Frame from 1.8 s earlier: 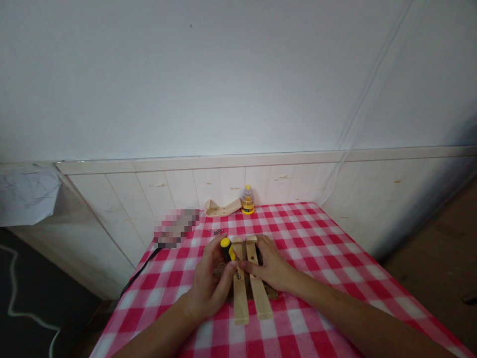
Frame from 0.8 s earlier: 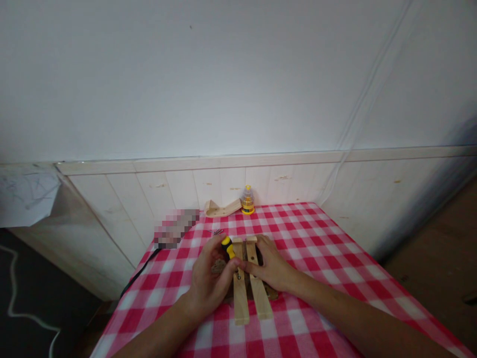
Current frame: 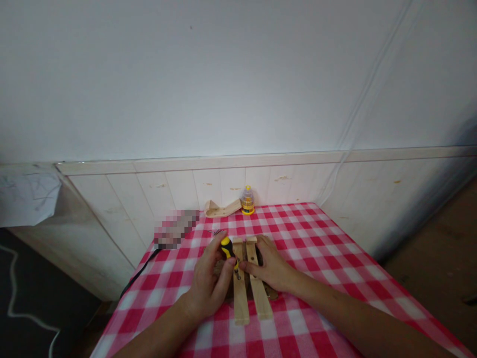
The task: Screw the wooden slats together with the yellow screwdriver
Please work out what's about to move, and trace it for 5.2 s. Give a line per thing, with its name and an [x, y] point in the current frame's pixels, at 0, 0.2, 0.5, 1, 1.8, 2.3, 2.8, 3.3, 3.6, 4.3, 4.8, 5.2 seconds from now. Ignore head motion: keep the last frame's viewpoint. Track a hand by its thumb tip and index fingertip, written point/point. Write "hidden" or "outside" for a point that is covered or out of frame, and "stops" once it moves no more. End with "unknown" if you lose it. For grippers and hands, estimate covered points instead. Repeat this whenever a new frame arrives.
yellow and black screwdriver: [230, 252] [231, 251] [223, 244] [229, 244] [228, 243] [225, 249] [228, 250] [231, 251] [230, 252] [224, 246] [226, 240] [224, 241]
left hand: [228, 259]/[222, 232] [232, 260]/[223, 232] [226, 249]/[214, 225] [230, 249]/[220, 225] [228, 251]/[218, 222] [225, 257]/[215, 229] unknown

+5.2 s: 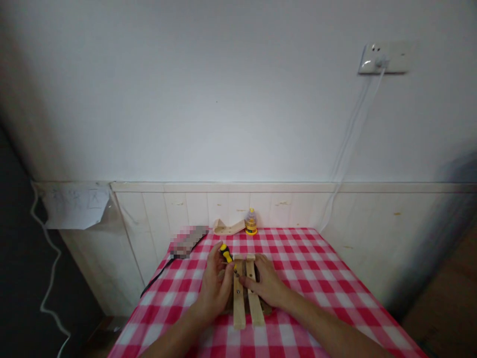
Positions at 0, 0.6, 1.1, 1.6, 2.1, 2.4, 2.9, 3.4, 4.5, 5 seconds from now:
yellow and black screwdriver: [227, 256] [228, 258] [230, 257] [228, 257] [232, 256] [233, 258] [226, 261] [230, 265] [236, 267] [231, 265]
left hand: [229, 261]/[222, 244] [230, 264]/[220, 248] [231, 261]/[223, 246] [231, 263]/[222, 246] [233, 261]/[226, 245] [232, 263]/[228, 243] [229, 268]/[221, 243] [232, 271]/[226, 250] [235, 274]/[233, 248] [230, 269]/[223, 246]

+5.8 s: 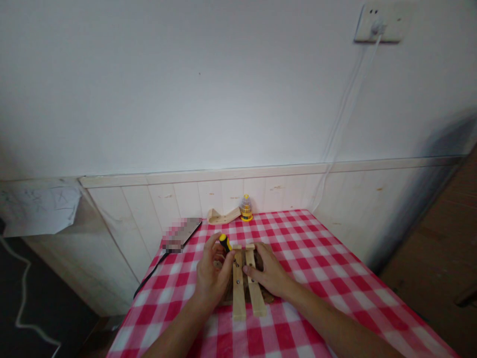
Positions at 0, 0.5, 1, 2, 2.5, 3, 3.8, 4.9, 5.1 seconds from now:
left hand: [231, 250]/[220, 234] [233, 250]/[224, 238] [232, 250]/[229, 241] [234, 258]/[224, 238] [233, 258]/[228, 240] [230, 257]/[227, 236] [225, 248]/[219, 233] [227, 248]/[221, 234] [230, 249]/[222, 235]

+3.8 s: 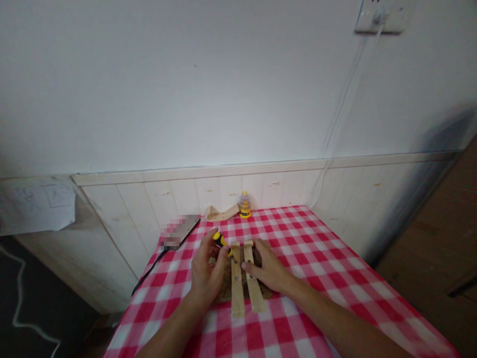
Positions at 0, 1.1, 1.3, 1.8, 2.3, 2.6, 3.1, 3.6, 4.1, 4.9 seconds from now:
yellow and black screwdriver: [223, 244] [226, 243] [227, 243] [227, 242] [227, 242] [223, 248] [230, 252] [231, 253] [229, 254] [224, 245]
left hand: [224, 245]/[217, 230] [226, 245]/[219, 231] [229, 245]/[221, 232] [228, 246]/[223, 231] [229, 248]/[222, 230] [225, 251]/[216, 232] [231, 255]/[226, 238] [232, 257]/[227, 240] [232, 258]/[226, 239] [227, 247]/[218, 232]

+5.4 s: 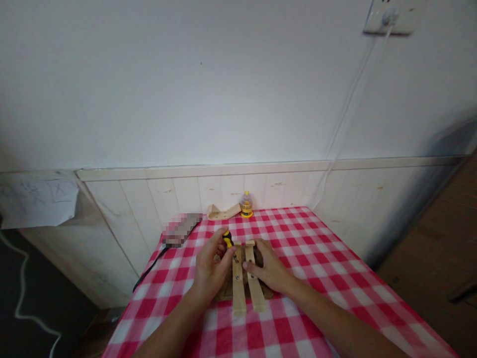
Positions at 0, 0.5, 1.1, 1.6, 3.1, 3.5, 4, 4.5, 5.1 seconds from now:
yellow and black screwdriver: [229, 242] [230, 240] [226, 245] [231, 251] [232, 252] [225, 244] [227, 241] stops
left hand: [232, 245]/[226, 229] [229, 245]/[225, 225] [226, 250]/[220, 229] [230, 256]/[227, 234] [232, 254]/[225, 261] [227, 247]/[222, 254] [227, 244]/[224, 249] [227, 244]/[224, 249] [228, 245]/[223, 243]

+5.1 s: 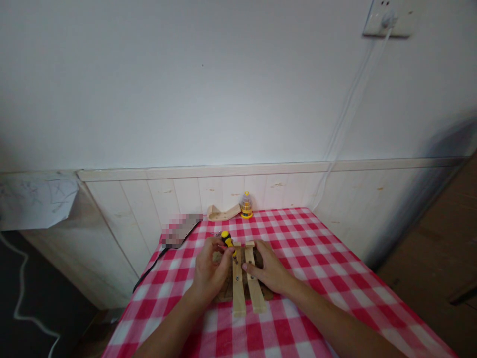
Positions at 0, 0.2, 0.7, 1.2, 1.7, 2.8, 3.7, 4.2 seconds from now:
yellow and black screwdriver: [229, 243] [229, 243] [228, 242] [229, 242] [222, 243] [230, 252] stops
left hand: [228, 246]/[223, 244] [228, 245]/[220, 234] [231, 245]/[223, 232] [229, 247]/[224, 232] [225, 245]/[217, 231] [232, 254]/[228, 241] stops
right hand: [245, 263]/[245, 249] [245, 263]/[245, 249] [244, 263]/[245, 249] [244, 264]/[245, 249] [245, 264]/[247, 236] [244, 263]/[245, 243] stops

